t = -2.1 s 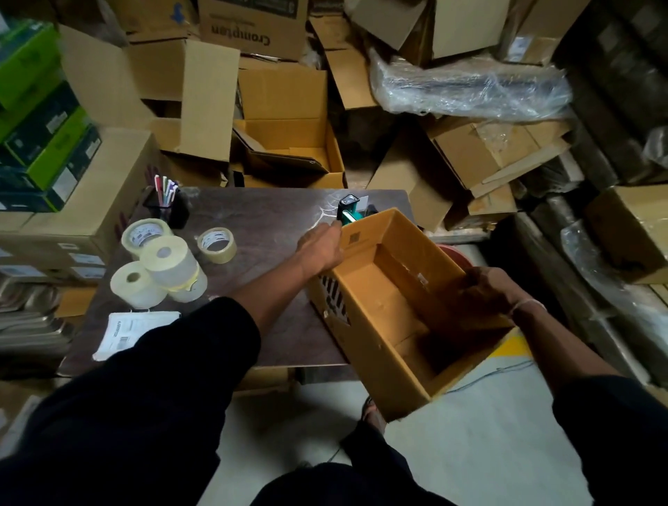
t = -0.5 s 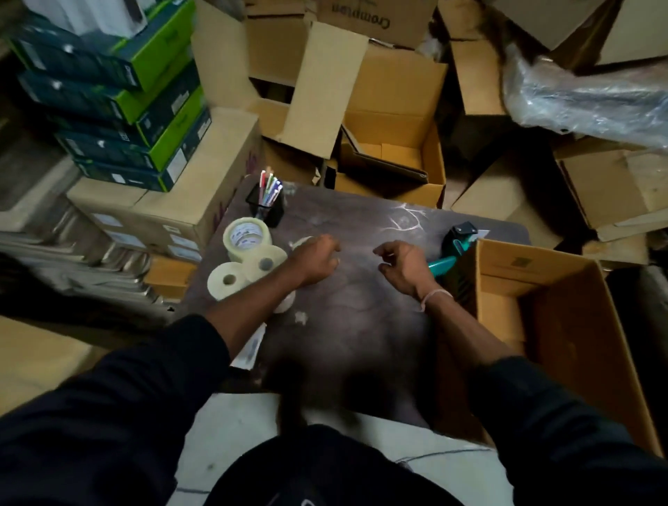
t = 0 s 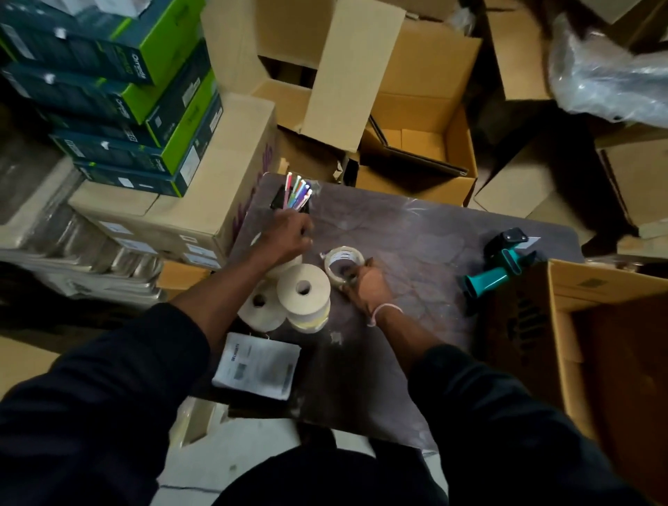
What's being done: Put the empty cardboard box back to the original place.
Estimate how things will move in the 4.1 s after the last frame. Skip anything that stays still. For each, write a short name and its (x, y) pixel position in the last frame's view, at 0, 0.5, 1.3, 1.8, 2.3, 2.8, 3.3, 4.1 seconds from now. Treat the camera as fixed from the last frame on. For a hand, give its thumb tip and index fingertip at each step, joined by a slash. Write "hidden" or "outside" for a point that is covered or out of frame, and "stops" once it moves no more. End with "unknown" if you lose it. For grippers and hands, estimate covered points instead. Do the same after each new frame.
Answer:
single clear tape roll: (343, 266) (384, 249) (398, 227) stops
stack of clear tape rolls: (273, 259) (282, 255) (277, 254) (313, 245) (335, 213) (339, 207) stops
cream-white paper roll: (304, 291) (304, 291) (304, 291) (304, 291) (304, 291) (304, 291) (304, 291) (289, 248)
left hand: (308, 242)/(308, 234) (310, 253)/(272, 214) (265, 227)/(268, 245) (287, 227)/(293, 239) (315, 235)/(322, 237) (321, 237)/(327, 232) (272, 259)/(278, 260) (267, 336)/(250, 279)
right hand: (351, 282)/(354, 274) (381, 260)/(388, 258) (290, 239)/(300, 251) (331, 239)/(332, 245) (339, 221)/(351, 220) (345, 195)/(358, 219) (343, 226)/(348, 227) (286, 274)/(292, 224)

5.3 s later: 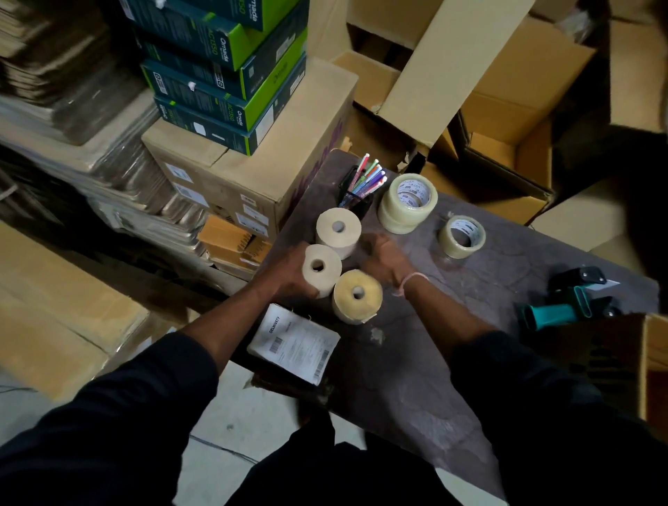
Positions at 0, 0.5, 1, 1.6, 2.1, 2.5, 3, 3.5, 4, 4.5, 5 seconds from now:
empty open cardboard box: (621, 365) (621, 365) (621, 365) (621, 365) (621, 365) (635, 433) (623, 428) (630, 438) outside outside outside
yellowish paper roll: (357, 296) (362, 286) (366, 264) (355, 257) stops
left hand: (325, 297)/(314, 253) (322, 292)/(315, 250) (324, 294)/(314, 251) (409, 280)/(408, 258) (562, 347)/(558, 318) outside/(639, 382) (644, 448)/(627, 384) (644, 476)/(651, 415) outside outside outside
right hand: (359, 257)/(361, 237) (353, 306)/(371, 269) (357, 289)/(377, 244) (454, 296)/(480, 264) (637, 327)/(649, 293) outside outside outside outside outside outside

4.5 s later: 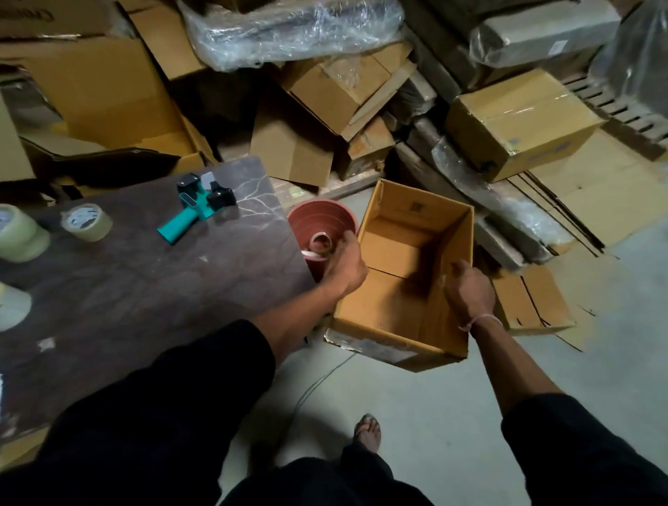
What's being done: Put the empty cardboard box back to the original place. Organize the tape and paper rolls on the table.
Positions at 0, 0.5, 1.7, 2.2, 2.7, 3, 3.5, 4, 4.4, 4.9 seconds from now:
empty open cardboard box: (405, 273) (397, 317) (369, 348) (366, 350) stops
teal tape dispenser: (196, 206) (196, 206) (196, 206) (196, 206) (196, 206) (196, 206) (196, 206) (196, 206) (194, 203) (215, 184)
left hand: (354, 261)/(356, 247) (361, 319)/(347, 299) (346, 333)/(346, 327) unknown
right hand: (446, 276)/(454, 262) (431, 307)/(433, 299) (379, 367)/(392, 358) unknown

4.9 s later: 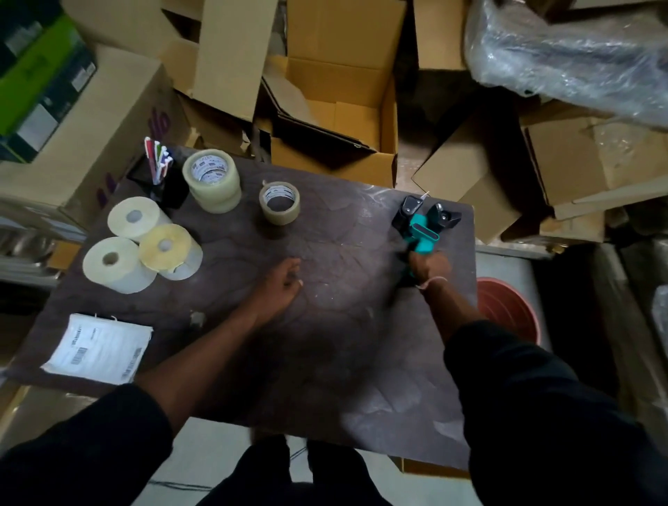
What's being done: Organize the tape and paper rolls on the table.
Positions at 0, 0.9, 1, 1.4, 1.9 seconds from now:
single clear tape roll: (280, 202) (274, 198) (267, 196) (248, 194) (225, 186)
left hand: (298, 284)/(298, 263) (208, 245)/(214, 221) (200, 246)/(207, 222) (167, 239)/(177, 217) (121, 207)/(118, 181)
right hand: (404, 252)/(417, 260) (265, 216)/(275, 204) (255, 211)/(270, 199) (235, 217)/(254, 201) (153, 182)/(154, 135)

